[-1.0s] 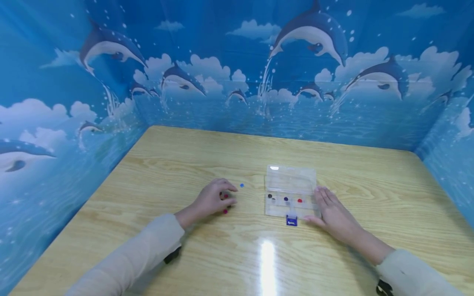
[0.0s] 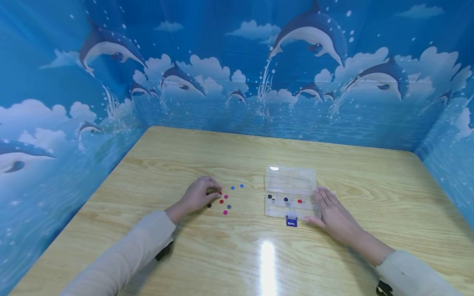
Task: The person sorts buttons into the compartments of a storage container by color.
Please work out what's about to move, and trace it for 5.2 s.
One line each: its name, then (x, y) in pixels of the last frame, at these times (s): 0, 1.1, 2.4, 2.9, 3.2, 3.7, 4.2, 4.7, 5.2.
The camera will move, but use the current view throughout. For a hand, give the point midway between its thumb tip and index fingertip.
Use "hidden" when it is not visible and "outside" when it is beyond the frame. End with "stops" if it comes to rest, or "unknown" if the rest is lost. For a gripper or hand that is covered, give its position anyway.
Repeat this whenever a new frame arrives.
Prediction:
red button: (220, 192) (220, 192) (220, 193) (220, 193) (221, 189) (223, 184) (229, 184) (236, 185) (247, 186)
left hand: (220, 193) (220, 195) (221, 195) (220, 195) (220, 190) (220, 185) (227, 185) (234, 185) (244, 187)

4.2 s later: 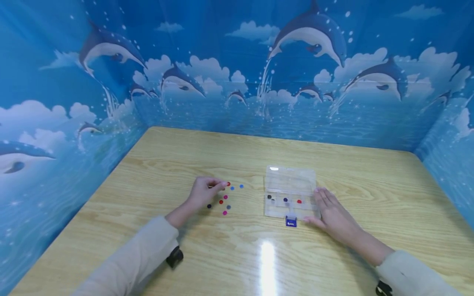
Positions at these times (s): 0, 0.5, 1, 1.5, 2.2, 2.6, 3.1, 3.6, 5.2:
red button: (228, 184) (236, 185) (247, 186) (255, 188) (269, 189) (279, 190) (287, 193) (294, 196) (295, 202)
left hand: (226, 185) (233, 186) (244, 187) (253, 188) (268, 189) (277, 191) (286, 194) (292, 197) (296, 199)

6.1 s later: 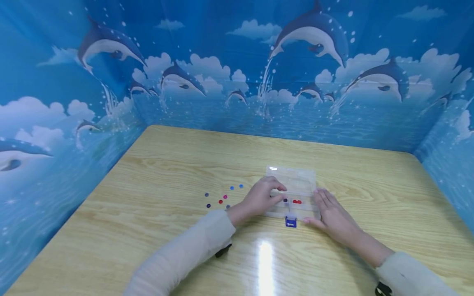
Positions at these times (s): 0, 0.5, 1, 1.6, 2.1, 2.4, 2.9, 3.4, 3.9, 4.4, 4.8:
left hand: (286, 194) (277, 194) (268, 195) (254, 192) (241, 189) (234, 191) (228, 196) (223, 200) stops

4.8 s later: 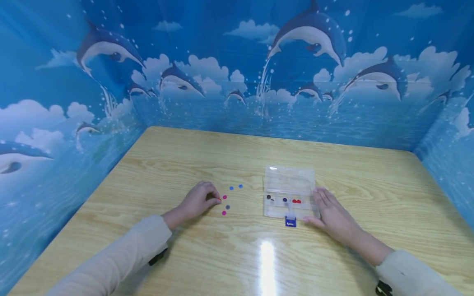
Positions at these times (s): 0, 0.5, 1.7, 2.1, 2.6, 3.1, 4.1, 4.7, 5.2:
red button: (220, 201) (220, 200) (227, 190) (233, 189) (238, 188) (244, 187) (261, 190) (264, 193) (265, 194)
left hand: (219, 202) (219, 199) (224, 190) (230, 188) (235, 187) (241, 186) (258, 190) (262, 192) (263, 192)

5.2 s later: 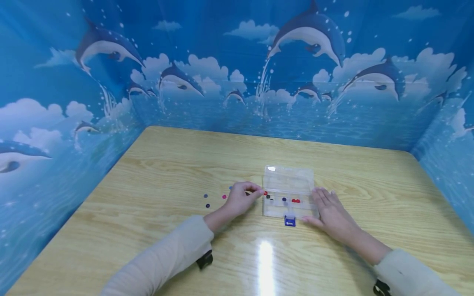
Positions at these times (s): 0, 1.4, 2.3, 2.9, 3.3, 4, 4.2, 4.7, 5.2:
red button: (265, 193) (285, 194) (296, 198) stops
left hand: (263, 192) (284, 194) (296, 199) (296, 199) (297, 197) (286, 192) (283, 192) (275, 191) (267, 192)

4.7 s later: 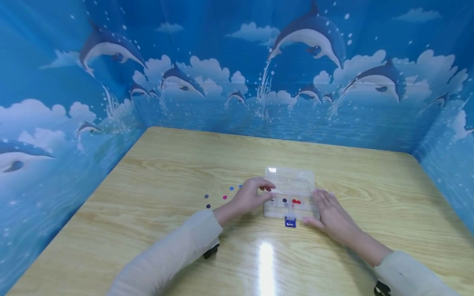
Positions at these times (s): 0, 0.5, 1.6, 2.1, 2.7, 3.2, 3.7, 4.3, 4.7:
left hand: (275, 192) (267, 193) (250, 188) (241, 190) (232, 192) (221, 195) (212, 199) (208, 205) (208, 207)

